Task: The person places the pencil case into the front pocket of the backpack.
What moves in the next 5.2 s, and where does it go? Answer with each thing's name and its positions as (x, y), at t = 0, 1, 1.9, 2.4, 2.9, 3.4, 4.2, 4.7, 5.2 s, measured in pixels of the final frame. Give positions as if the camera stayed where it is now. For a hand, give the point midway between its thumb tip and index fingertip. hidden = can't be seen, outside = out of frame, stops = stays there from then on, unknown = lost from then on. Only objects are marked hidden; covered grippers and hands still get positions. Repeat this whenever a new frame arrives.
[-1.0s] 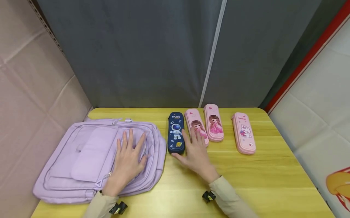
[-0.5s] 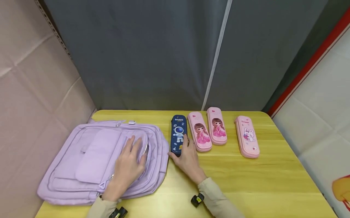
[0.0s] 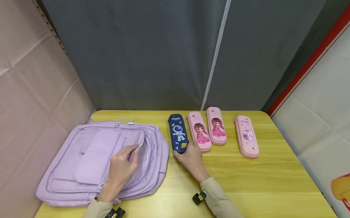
navy astronaut pencil case: (178, 133) (177, 130) (149, 151) (136, 165) (129, 165) (126, 166) stops
left hand: (137, 149) (118, 141) (111, 141) stops
right hand: (180, 148) (182, 143) (162, 161) (150, 168) (138, 168) (129, 166) (135, 159) (170, 138) (197, 136)

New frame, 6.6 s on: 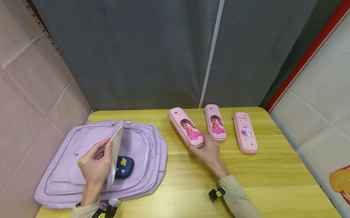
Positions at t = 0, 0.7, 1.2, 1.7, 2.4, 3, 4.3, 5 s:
pink princess pencil case: (186, 128) (163, 140) (149, 147) (138, 146) (130, 145) (128, 145) (133, 144) (133, 144)
right hand: (195, 140) (177, 150) (164, 153) (153, 149) (139, 146) (138, 145) (197, 123) (216, 130)

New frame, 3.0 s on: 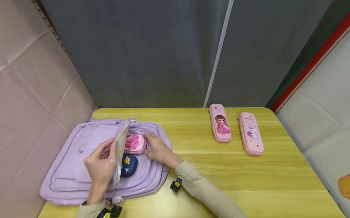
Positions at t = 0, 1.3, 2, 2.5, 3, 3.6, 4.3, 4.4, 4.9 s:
pink princess pencil case: (220, 123) (220, 123) (220, 122) (220, 121) (219, 119) (197, 121) (166, 142) (161, 148) (150, 158)
left hand: (113, 141) (115, 142) (115, 143) (116, 143) (115, 143) (115, 143) (113, 140) (113, 139) (104, 136)
right hand: (142, 144) (202, 122) (221, 130) (222, 133) (225, 130) (208, 133) (183, 152) (179, 156) (170, 162)

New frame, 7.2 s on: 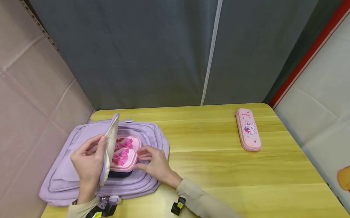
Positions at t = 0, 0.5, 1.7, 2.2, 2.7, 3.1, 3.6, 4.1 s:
left hand: (101, 137) (100, 136) (108, 137) (112, 138) stops
right hand: (135, 161) (141, 157) (207, 129) (237, 129) (250, 134) (254, 141) (256, 142) (257, 139)

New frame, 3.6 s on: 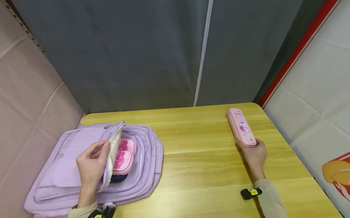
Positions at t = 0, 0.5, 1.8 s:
pink unicorn pencil case: (242, 128) (239, 125) (189, 131)
right hand: (248, 141) (249, 138) (207, 139)

